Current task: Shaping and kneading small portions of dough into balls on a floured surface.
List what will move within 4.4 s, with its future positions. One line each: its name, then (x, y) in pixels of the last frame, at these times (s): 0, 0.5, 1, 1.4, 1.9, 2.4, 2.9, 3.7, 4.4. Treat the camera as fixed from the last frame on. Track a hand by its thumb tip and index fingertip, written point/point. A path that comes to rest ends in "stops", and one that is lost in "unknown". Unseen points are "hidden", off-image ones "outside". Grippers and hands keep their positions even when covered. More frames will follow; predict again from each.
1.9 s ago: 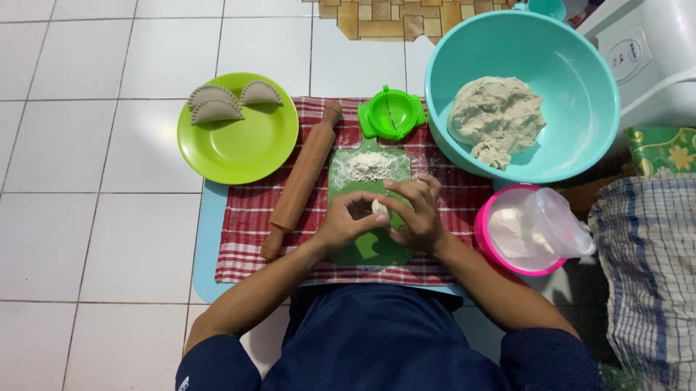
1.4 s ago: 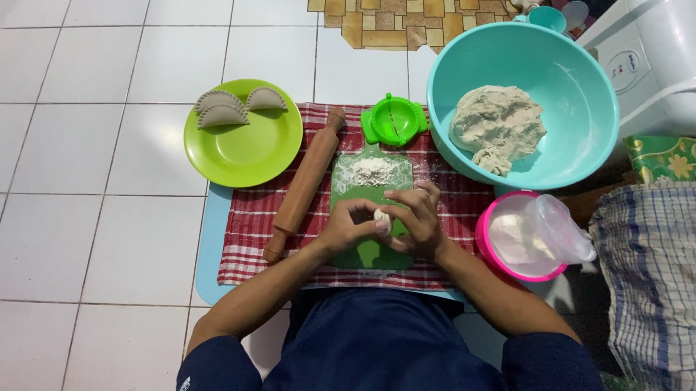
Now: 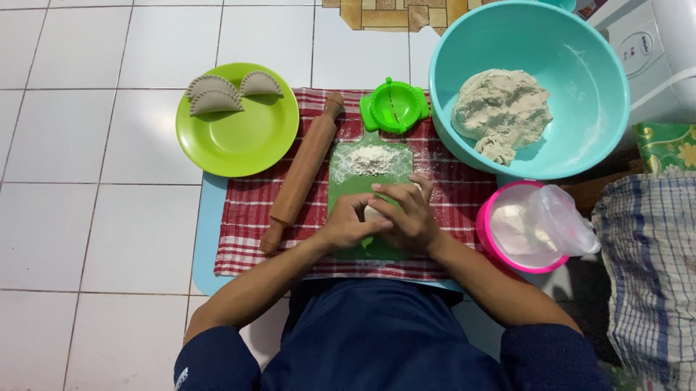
small piece of white dough: (374, 215) (378, 218) (382, 226) (381, 201) (384, 199) (383, 198) (383, 196) (384, 208) (393, 206)
left hand: (391, 221)/(387, 212) (390, 226)/(395, 207) (395, 236)/(402, 207) (382, 204)/(380, 181) (386, 203)/(382, 184) (381, 198)/(379, 186) (384, 201)/(379, 199) (382, 206)/(380, 208) (383, 204)/(386, 201)
right hand: (371, 218)/(370, 201) (373, 222)/(371, 207) (373, 223)/(379, 220) (381, 218)/(390, 192) (389, 197)/(388, 189) (383, 204)/(384, 194) (387, 198)/(387, 192) (383, 213)/(386, 216) (388, 207)/(392, 210)

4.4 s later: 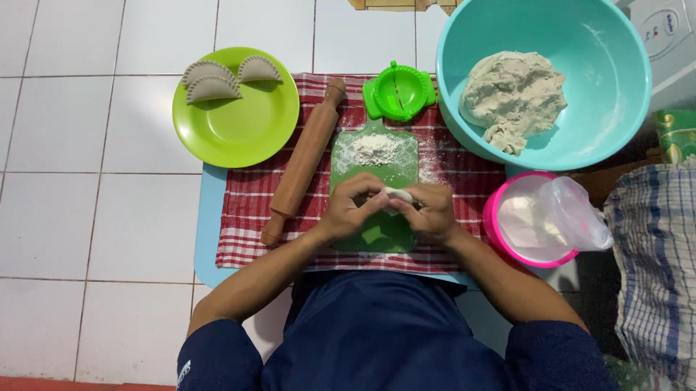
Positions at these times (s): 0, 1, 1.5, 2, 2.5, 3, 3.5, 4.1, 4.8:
small piece of white dough: (397, 199) (399, 201) (388, 195) (391, 190) (388, 200) (391, 199) (384, 205) stops
left hand: (386, 197)/(389, 194) (390, 201)/(396, 195) (385, 194)/(380, 197) (383, 190)/(383, 186) (388, 195)/(382, 200) (383, 192)/(379, 194) (381, 192)/(373, 205) (387, 196)/(390, 187) (386, 194)/(385, 194)
right hand: (391, 200)/(395, 203) (397, 193)/(403, 205) (388, 200)/(396, 207) (391, 193)/(389, 187) (396, 194)/(398, 211) (385, 203)/(387, 202) (385, 210)/(393, 211) (387, 201)/(389, 209) (390, 196)/(388, 202)

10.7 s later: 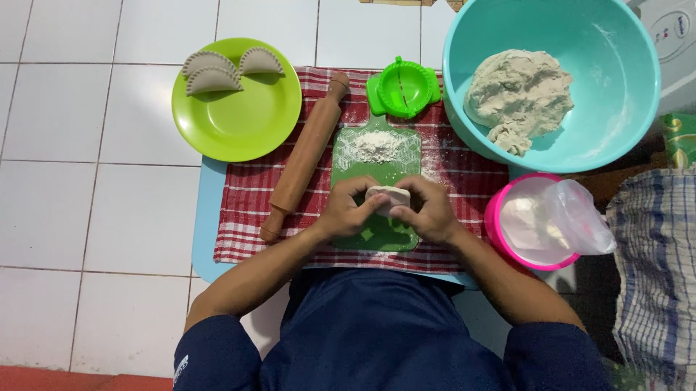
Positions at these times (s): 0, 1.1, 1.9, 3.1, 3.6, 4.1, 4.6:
small piece of white dough: (388, 199) (390, 195) (385, 199) (392, 188) (393, 177) (383, 206) (376, 209)
left hand: (385, 193)/(381, 203) (391, 203)/(377, 212) (373, 176)/(381, 183) (384, 193)/(384, 174) (384, 234)/(386, 170) (389, 217)/(397, 197) (393, 215)/(399, 204)
right hand: (389, 207)/(393, 193) (395, 194)/(395, 199) (395, 196)/(389, 187) (394, 192)/(401, 176) (393, 207)/(402, 175) (381, 217)/(380, 191) (377, 219)/(373, 199)

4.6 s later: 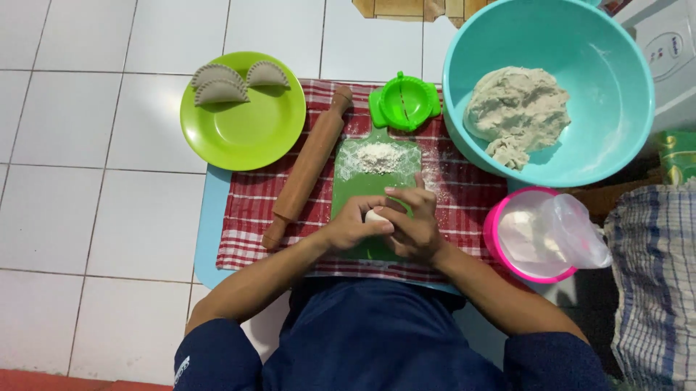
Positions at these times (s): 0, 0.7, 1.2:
left hand: (394, 224)/(400, 214) (398, 240)/(404, 188) (397, 237)/(402, 190)

